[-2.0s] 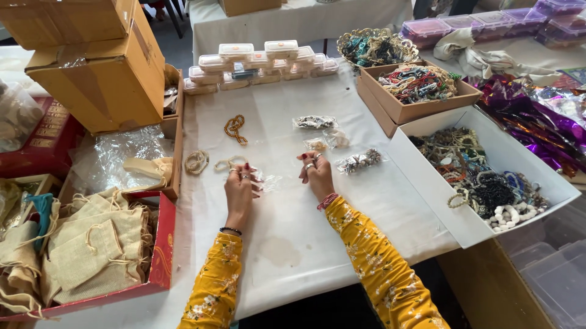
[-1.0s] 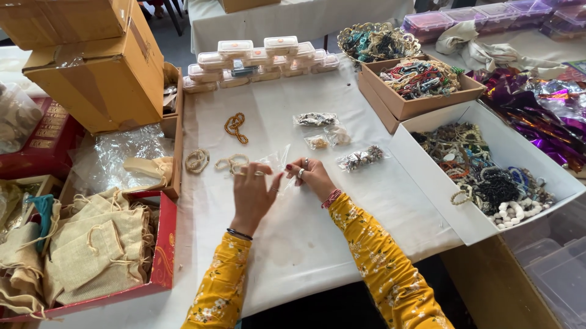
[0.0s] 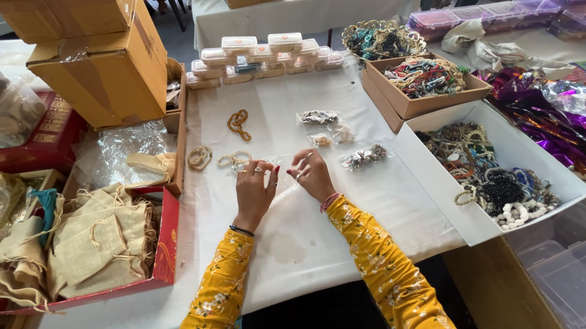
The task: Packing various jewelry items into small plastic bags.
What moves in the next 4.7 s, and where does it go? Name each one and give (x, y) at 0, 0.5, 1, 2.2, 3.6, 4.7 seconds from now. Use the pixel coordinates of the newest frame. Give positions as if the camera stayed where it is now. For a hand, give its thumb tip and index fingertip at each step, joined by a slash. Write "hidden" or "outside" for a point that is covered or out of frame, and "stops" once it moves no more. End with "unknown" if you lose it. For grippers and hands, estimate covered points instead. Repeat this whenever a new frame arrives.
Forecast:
small clear plastic bag: (280, 172) (266, 175) (284, 176) (222, 158) (258, 170) (275, 176)
amber bead necklace: (238, 123) (238, 123) (238, 123) (238, 123) (294, 159) (275, 179)
left hand: (276, 169)/(272, 169) (308, 200)/(293, 162) (305, 212)/(290, 156) (247, 159)/(200, 137) (280, 180)/(252, 146) (288, 193)/(268, 150)
right hand: (288, 170)/(295, 162) (285, 194)/(282, 173) (296, 181)/(288, 165) (254, 135)/(255, 114) (301, 161)/(301, 154) (290, 163)/(280, 162)

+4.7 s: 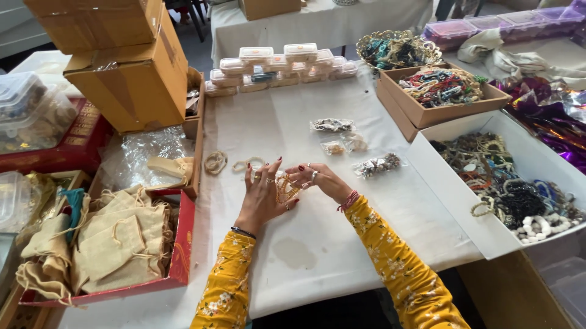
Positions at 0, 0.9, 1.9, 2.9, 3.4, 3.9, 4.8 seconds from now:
small clear plastic bag: (285, 186) (307, 205) (293, 175) (288, 177) (293, 182) (288, 185) (291, 173)
amber bead necklace: (285, 189) (306, 198) (293, 176) (288, 180) (285, 187) (288, 189) (290, 185)
left hand: (298, 203)/(278, 160) (296, 196)/(303, 190) (280, 175)/(282, 165) (278, 173)/(283, 171) (278, 175)/(282, 172) (274, 175)/(280, 172) (264, 165)/(257, 161)
right hand: (300, 174)/(290, 172) (313, 172)/(308, 172) (314, 160)/(310, 159) (306, 169)/(299, 163) (300, 179)/(298, 168) (304, 171)/(301, 169) (318, 156)/(323, 150)

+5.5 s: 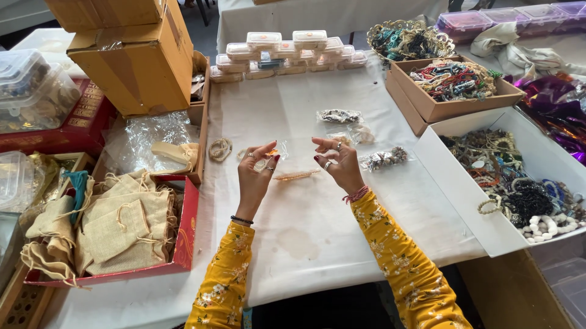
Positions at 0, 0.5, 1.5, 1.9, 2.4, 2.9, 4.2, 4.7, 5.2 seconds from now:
amber bead necklace: (296, 175) (298, 174) (294, 173) (296, 174) (293, 173) (296, 173) (298, 173) (300, 162) (300, 170)
left hand: (277, 157)/(275, 142) (279, 158)/(276, 146) (266, 150)/(268, 160) (273, 154)/(274, 164) (271, 154)/(260, 151) (276, 163)/(277, 150) (287, 181)/(280, 167) (284, 165)/(280, 164) (288, 163)/(294, 165)
right hand: (316, 156)/(315, 140) (319, 151)/(317, 143) (319, 154)/(324, 137) (322, 151)/(325, 140) (319, 157)/(316, 155) (317, 162)/(313, 151) (315, 175)/(313, 166) (316, 162)/(314, 162) (313, 158)/(311, 163)

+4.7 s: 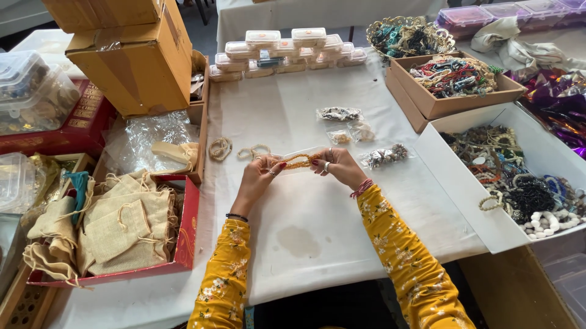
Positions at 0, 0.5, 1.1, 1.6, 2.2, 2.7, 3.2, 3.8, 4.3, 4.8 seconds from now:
small clear plastic bag: (299, 161) (299, 169) (297, 169) (299, 173) (307, 174) (320, 169) (309, 170) (331, 168) (339, 162) (341, 154)
amber bead necklace: (299, 162) (299, 170) (297, 170) (299, 175) (307, 174) (322, 170) (327, 168) (333, 166) hidden hidden
left hand: (282, 165)/(278, 164) (286, 163)/(292, 164) (280, 156)/(290, 166) (279, 163)/(276, 173) (283, 168)/(276, 177) (319, 198)/(311, 166) (315, 196)/(295, 156) (317, 196)/(297, 157) (316, 196)/(297, 159) (306, 184)/(286, 151)
right hand: (315, 162)/(312, 162) (311, 158)/(309, 162) (311, 155)/(308, 164) (308, 161)/(317, 167) (318, 158)/(328, 161) (329, 153)/(333, 150) (311, 176)/(303, 164) (327, 176)/(327, 161) (321, 174)/(317, 153) (322, 165)/(319, 145)

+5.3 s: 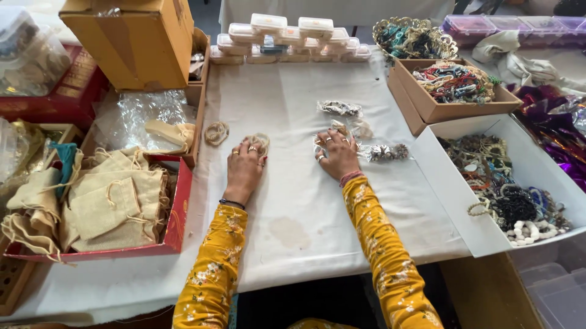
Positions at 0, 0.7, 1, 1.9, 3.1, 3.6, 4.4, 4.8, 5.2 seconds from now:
small clear plastic bag: hidden hidden hidden hidden (290, 163) (293, 155) (292, 176) stops
left hand: (262, 159)/(257, 145) (239, 143)/(219, 131) (232, 145)/(208, 131) (144, 117)/(117, 115) (290, 150)/(291, 151) (271, 142)/(277, 146) (274, 146)/(274, 146) (268, 145)/(270, 144) (275, 142)/(273, 147)
right hand: (319, 153)/(320, 135) (321, 153)/(319, 134) (320, 153)/(319, 135) (319, 153)/(319, 133) (305, 151)/(303, 143) (322, 139)/(318, 138) (311, 148)/(308, 148) (315, 146)/(313, 145) (324, 136)/(316, 148)

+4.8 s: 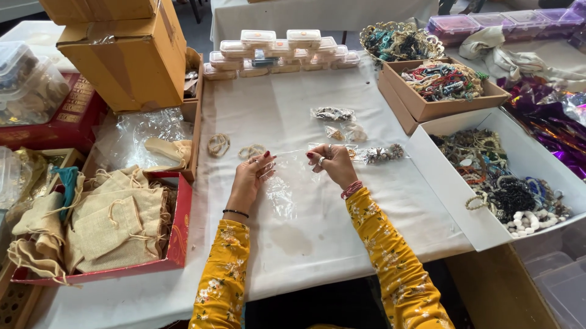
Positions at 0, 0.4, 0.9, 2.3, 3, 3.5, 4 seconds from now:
small clear plastic bag: (291, 185) (295, 184) (292, 182) (293, 164) (284, 157) (290, 164) (290, 173)
left hand: (266, 156)/(267, 156) (272, 154)/(271, 158) (264, 151)/(269, 151) (270, 156)/(269, 157) (264, 155)/(243, 140) (281, 159)/(264, 137) (305, 181)/(291, 170)
right hand: (311, 154)/(309, 153) (319, 144)/(313, 156) (314, 148)/(310, 157) (319, 148)/(314, 147) (310, 157)/(306, 160) (306, 162)/(305, 165) (302, 168)/(303, 171)

